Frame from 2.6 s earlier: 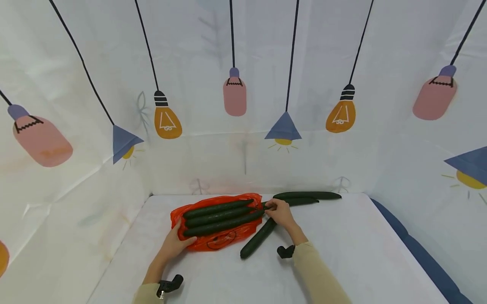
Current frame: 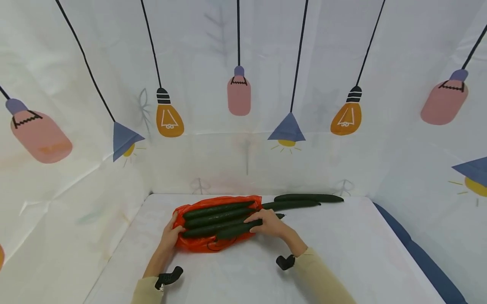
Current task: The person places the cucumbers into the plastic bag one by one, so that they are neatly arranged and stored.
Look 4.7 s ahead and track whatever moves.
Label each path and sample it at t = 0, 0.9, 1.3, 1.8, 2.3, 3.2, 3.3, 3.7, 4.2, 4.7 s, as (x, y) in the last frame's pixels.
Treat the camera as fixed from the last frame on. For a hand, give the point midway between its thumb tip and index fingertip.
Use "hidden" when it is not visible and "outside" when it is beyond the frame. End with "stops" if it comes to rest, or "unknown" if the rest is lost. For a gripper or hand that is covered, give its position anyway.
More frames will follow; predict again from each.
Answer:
green cucumber: (247, 227) (224, 215) (219, 215) (217, 212) stops
right hand: (248, 229) (225, 216) (218, 215) (213, 214) (211, 214) (212, 213) (212, 213) (212, 214) (212, 214) (219, 204)

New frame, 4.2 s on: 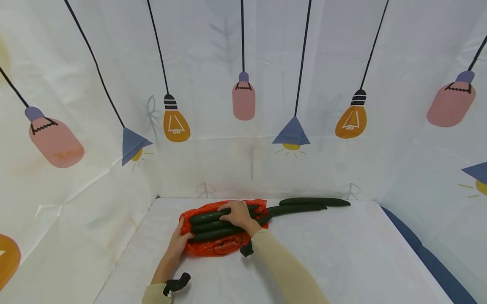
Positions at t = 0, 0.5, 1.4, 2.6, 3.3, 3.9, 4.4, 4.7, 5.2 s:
green cucumber: (296, 209) (296, 209) (296, 209) (297, 210) (299, 214) (300, 198) (273, 199) (258, 202) (235, 210)
right hand: (217, 217) (225, 207) (271, 199) (286, 215) (288, 216) (288, 197) (264, 199) (250, 204) (227, 212)

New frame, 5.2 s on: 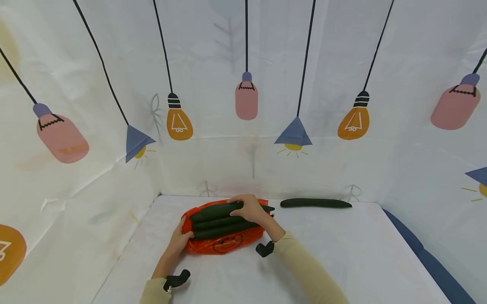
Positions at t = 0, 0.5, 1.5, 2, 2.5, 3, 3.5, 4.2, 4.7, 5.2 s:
green cucumber: (236, 209) (227, 217) (226, 221) stops
right hand: (228, 211) (218, 219) (218, 224) (217, 225) (218, 227) (217, 227) (218, 226) (220, 219) (238, 207) (269, 196)

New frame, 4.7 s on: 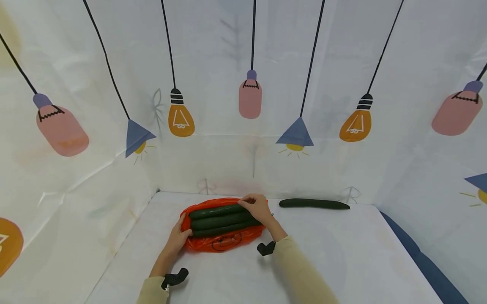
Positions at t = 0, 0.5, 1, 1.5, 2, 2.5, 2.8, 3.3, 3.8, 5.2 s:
green cucumber: (314, 203) (314, 203) (314, 203) (314, 203) (315, 203) (315, 207) (316, 208) (312, 202) (295, 197) (248, 203)
right hand: (238, 205) (269, 195) (292, 197) (307, 200) (313, 203) (313, 210) (311, 209) (307, 203) (290, 198) (242, 203)

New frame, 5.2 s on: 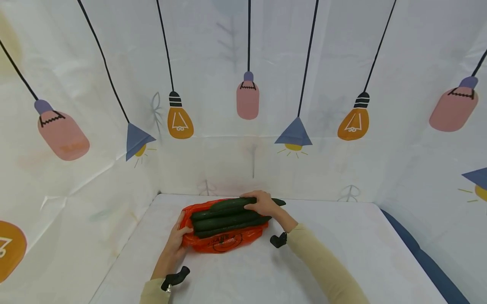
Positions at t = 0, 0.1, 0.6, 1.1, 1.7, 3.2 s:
green cucumber: (247, 203) (244, 204) (234, 207) (229, 209) stops
right hand: (242, 204) (240, 205) (230, 209) (223, 211) (222, 212) (221, 215)

